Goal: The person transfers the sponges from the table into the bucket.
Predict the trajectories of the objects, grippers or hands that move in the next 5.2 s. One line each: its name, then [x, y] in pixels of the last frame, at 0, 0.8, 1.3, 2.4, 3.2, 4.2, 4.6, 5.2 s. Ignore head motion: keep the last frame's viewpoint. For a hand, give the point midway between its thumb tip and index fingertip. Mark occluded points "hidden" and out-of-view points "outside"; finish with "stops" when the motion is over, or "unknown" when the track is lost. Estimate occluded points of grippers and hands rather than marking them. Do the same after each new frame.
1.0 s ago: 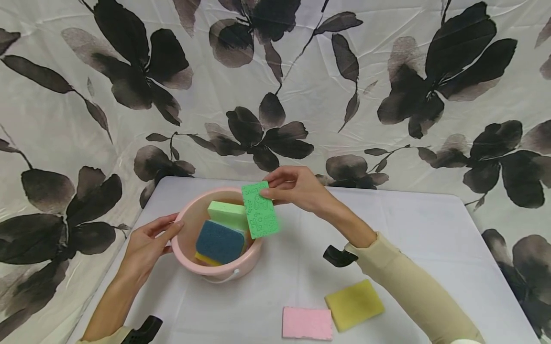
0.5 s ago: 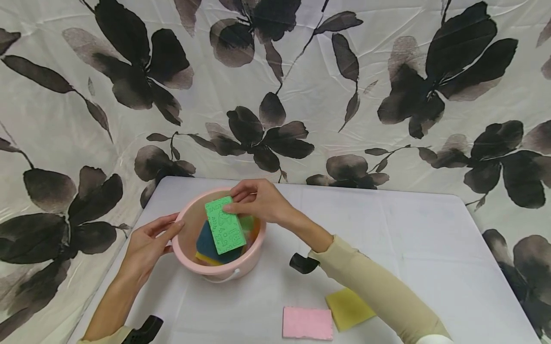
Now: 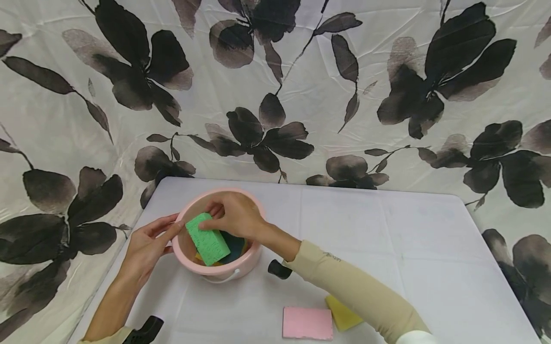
pink sponge: [307, 323] [307, 323] [307, 323] [307, 323] [306, 322] [306, 321] [299, 307] [288, 273]
right hand: [197, 220] [231, 215] [256, 224] [285, 275] [286, 317] [287, 307] [284, 286] [278, 250]

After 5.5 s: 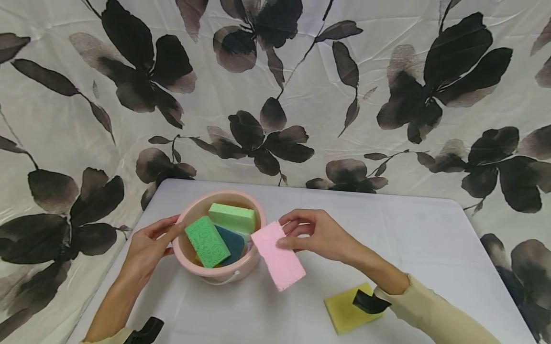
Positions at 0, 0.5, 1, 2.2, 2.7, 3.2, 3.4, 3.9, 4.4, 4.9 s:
pink sponge: [278, 256] [259, 233] [240, 218] [228, 216] stops
right hand: [271, 234] [254, 214] [238, 200] [221, 202] [238, 206] [257, 209] [265, 212] [283, 225] [301, 241] [316, 264]

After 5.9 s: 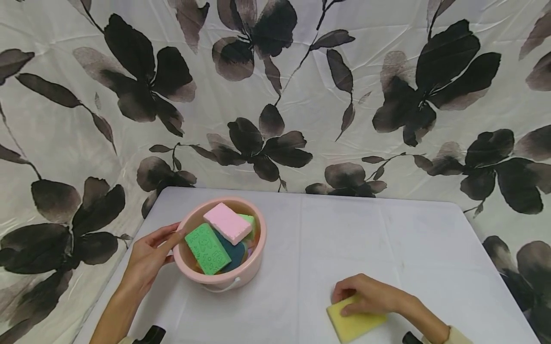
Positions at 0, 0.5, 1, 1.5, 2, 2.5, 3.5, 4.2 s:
flat yellow sponge: [356, 316] [349, 311] [334, 294] [314, 274] [292, 254] [263, 234] [229, 225] [231, 228]
right hand: [329, 307] [328, 292] [322, 270] [306, 250] [285, 229] [261, 210] [229, 206] [247, 205]

